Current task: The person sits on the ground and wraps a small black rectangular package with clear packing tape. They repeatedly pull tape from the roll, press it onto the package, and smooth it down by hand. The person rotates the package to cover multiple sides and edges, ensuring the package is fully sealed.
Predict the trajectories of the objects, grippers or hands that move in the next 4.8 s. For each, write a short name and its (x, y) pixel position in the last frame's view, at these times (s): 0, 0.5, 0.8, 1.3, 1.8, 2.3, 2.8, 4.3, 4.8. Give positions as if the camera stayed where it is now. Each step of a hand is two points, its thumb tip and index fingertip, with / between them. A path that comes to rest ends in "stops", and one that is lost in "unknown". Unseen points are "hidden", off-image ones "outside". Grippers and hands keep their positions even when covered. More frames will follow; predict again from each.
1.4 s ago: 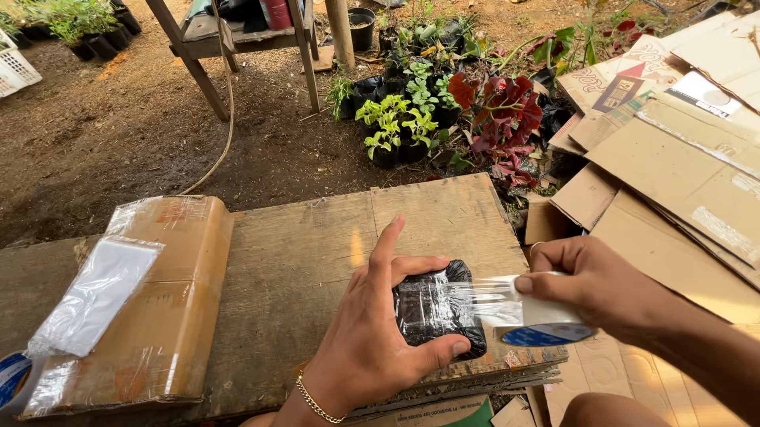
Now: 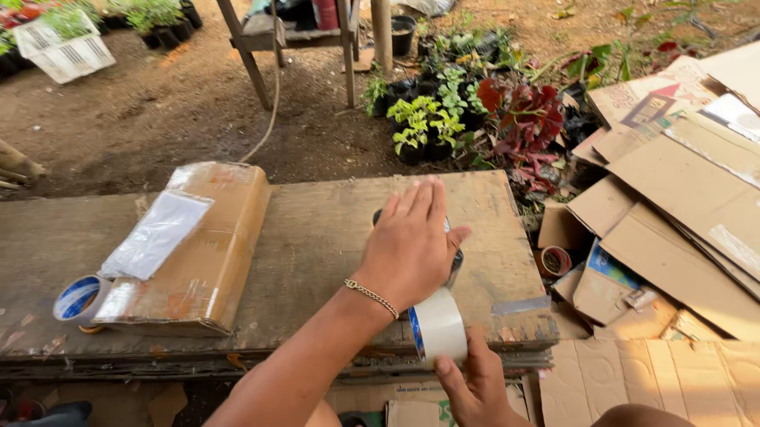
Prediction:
black wrapped rectangular package: (451, 259) (385, 215) (425, 232) (412, 218) (414, 291) (411, 282) (401, 287) (419, 267) (421, 275)
clear packing tape roll: (438, 326) (438, 319) (420, 273) (422, 263) (420, 250) (403, 226) (402, 257) (455, 297) (458, 345)
left hand: (466, 228)/(436, 181) (484, 234)/(441, 191) (461, 194)/(430, 191) (413, 299)/(390, 233) (424, 318)/(409, 289) (433, 354)/(393, 278) (453, 349)/(406, 297) (472, 346)/(429, 300) (437, 325)/(425, 293)
right hand: (437, 357)/(435, 334) (437, 349)/(444, 338) (418, 300)/(426, 293) (420, 289)/(428, 278) (418, 248)/(413, 240) (398, 201)/(395, 213) (399, 251)/(398, 250) (458, 303)/(455, 288) (459, 352)/(458, 336)

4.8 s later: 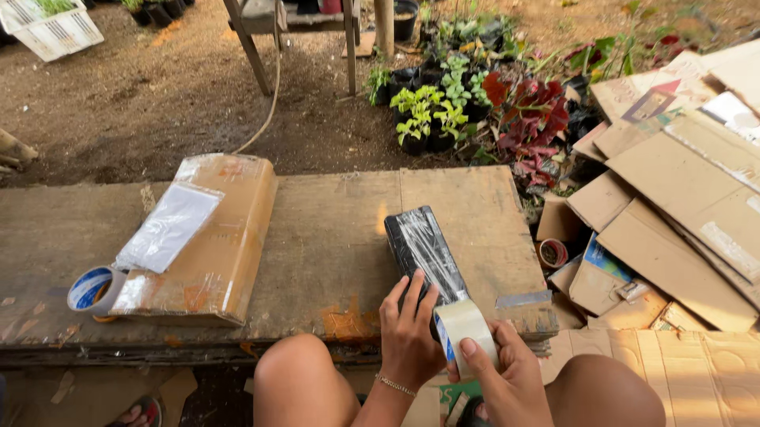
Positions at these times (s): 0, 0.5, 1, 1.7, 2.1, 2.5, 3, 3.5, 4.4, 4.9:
black wrapped rectangular package: (429, 268) (427, 269) (426, 268) (425, 275) (425, 277) (419, 281) (415, 292) (412, 301) (418, 306) (416, 307)
clear packing tape roll: (464, 336) (459, 334) (459, 330) (443, 348) (449, 358) (454, 363) (449, 357) (475, 353) (488, 346) (484, 342)
left hand: (444, 316)/(433, 286) (440, 320)/(429, 289) (429, 352)/(422, 283) (409, 364)/(415, 296) (419, 368)/(418, 302) (357, 247)/(371, 228) (400, 205)/(409, 222) (361, 254)/(374, 256) (374, 335)/(385, 259) (376, 330)/(369, 275)
right hand: (466, 342)/(463, 327) (467, 336)/(457, 324) (460, 324)/(448, 326) (443, 336)/(433, 333) (451, 343)/(440, 341) (448, 366)/(449, 370) (445, 365)/(453, 353) (478, 364)/(482, 362) (495, 345)/(500, 357) (491, 326)/(504, 356)

